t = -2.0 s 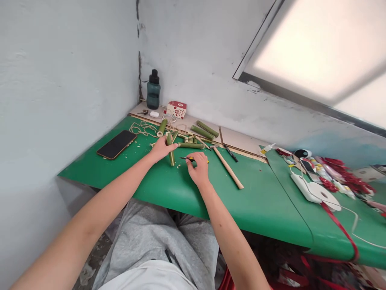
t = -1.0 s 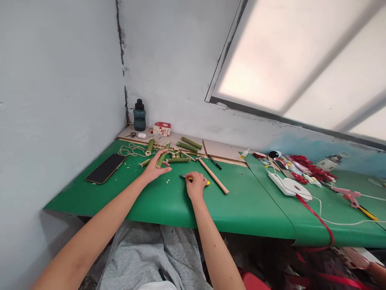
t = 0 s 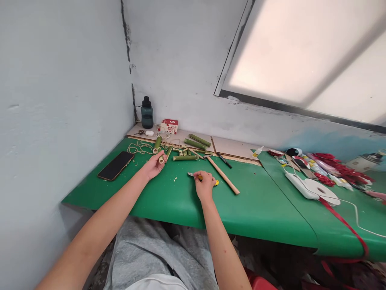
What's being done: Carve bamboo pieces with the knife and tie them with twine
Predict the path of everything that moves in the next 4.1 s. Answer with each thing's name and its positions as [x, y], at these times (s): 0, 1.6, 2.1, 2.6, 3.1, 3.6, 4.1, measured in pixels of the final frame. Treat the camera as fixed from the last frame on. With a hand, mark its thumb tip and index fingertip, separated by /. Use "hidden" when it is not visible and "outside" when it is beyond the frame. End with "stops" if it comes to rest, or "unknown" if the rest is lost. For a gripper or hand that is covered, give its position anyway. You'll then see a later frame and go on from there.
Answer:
yellow utility knife: [203, 178] [202, 179] [202, 179] [201, 178] [203, 176] [212, 176] [212, 177]
split green bamboo piece: [162, 158] [156, 158] [161, 158] [166, 155] [166, 155] [168, 155] [169, 160]
left hand: [165, 150]/[163, 154] [161, 158]/[165, 152] [165, 158]/[167, 152] [167, 157]/[167, 153] [167, 158]/[167, 154] [165, 163]/[166, 157] [170, 160]/[164, 156]
right hand: [197, 177]/[193, 176] [165, 194]/[161, 186] [164, 206]/[158, 201] [199, 176]/[198, 170] [199, 175]/[198, 173] [207, 171]/[206, 169] [208, 171]/[205, 170]

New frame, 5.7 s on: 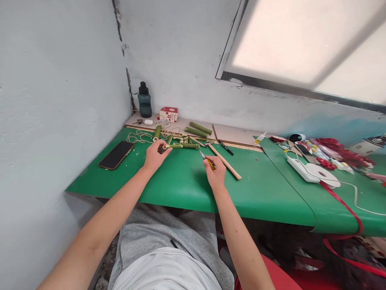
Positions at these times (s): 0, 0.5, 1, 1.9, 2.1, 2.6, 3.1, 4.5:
yellow utility knife: [210, 163] [210, 163] [210, 163] [206, 164] [206, 161] [196, 169] [201, 163] [197, 163]
split green bamboo piece: [171, 147] [171, 160] [171, 160] [175, 153] [182, 153] [183, 155] stops
left hand: [171, 148]/[167, 148] [166, 143]/[166, 150] [167, 143]/[163, 152] [174, 141]/[170, 147] [186, 138]/[184, 146] [189, 140]/[186, 152] [196, 147]/[191, 156] [193, 146]/[189, 153]
right hand: [205, 159]/[205, 158] [205, 160]/[205, 158] [206, 160]/[205, 158] [202, 160]/[199, 160] [206, 160]/[201, 159] [189, 168]/[190, 166] [190, 165]/[188, 165] [188, 163]/[187, 165]

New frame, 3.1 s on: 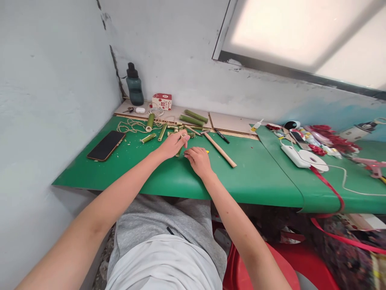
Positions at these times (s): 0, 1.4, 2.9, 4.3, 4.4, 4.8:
yellow utility knife: [197, 152] [192, 152] [190, 150] stops
left hand: [191, 135]/[186, 144] [188, 134]/[184, 142] [185, 131]/[182, 140] stops

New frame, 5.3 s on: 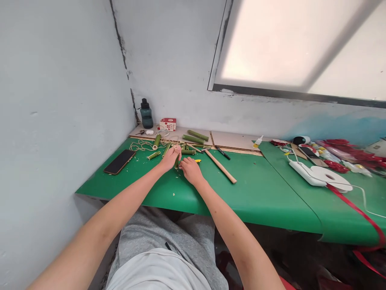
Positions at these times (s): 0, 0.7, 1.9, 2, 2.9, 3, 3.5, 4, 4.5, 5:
split green bamboo piece: [177, 158] [177, 158] [177, 160] [177, 159] [176, 158] [177, 157] [174, 157] [173, 157] [169, 157] [165, 167]
left hand: [179, 146]/[179, 157] [179, 147]/[179, 156] [179, 148]/[178, 156] [180, 148]/[178, 156] [178, 146]/[178, 155] [178, 146]/[177, 154] [179, 144]/[178, 152] [174, 142]/[174, 150] [164, 142]/[166, 150] [164, 162]/[159, 164]

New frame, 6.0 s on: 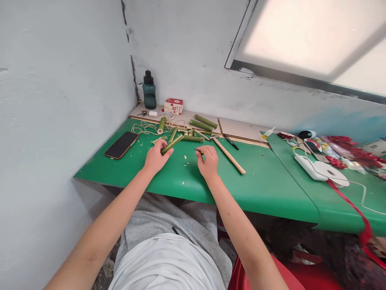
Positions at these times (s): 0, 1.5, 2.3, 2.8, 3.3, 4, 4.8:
yellow utility knife: [202, 154] [194, 157] [198, 153] [187, 159] [201, 153] [202, 151] [205, 152]
split green bamboo piece: [172, 144] [178, 150] [178, 148] [179, 148] [180, 148] [180, 148] [181, 152]
left hand: [171, 149]/[167, 147] [173, 153]/[174, 151] [174, 152]/[174, 150] [174, 153]/[174, 149] [175, 153]/[175, 150] stops
right hand: [198, 150]/[195, 150] [190, 153]/[190, 155] [192, 151]/[194, 152] [181, 159]/[183, 160] [197, 150]/[198, 152] [199, 148]/[201, 150] [200, 150]/[204, 145]

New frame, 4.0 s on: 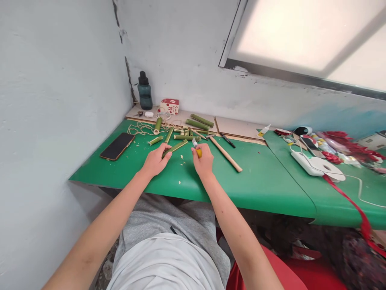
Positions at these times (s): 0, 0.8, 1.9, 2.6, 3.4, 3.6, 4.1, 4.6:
yellow utility knife: [198, 151] [201, 151] [191, 157] [187, 157] [200, 151] [185, 160] [208, 149] [209, 150]
split green bamboo piece: [176, 147] [177, 151] [175, 147] [177, 149] [175, 147] [176, 147] [177, 149] [166, 142]
left hand: [171, 153]/[171, 150] [172, 155]/[173, 152] [170, 153]/[170, 148] [171, 154]/[172, 151] [169, 151]/[170, 149] [170, 153]/[171, 149] [170, 155]/[171, 151] [164, 147]/[163, 146]
right hand: [195, 148]/[197, 149] [196, 149]/[200, 144] [187, 155]/[189, 156] [183, 156]/[186, 159] [194, 149]/[196, 155] [183, 158]/[186, 160] [202, 145]/[202, 150] [203, 146]/[206, 153]

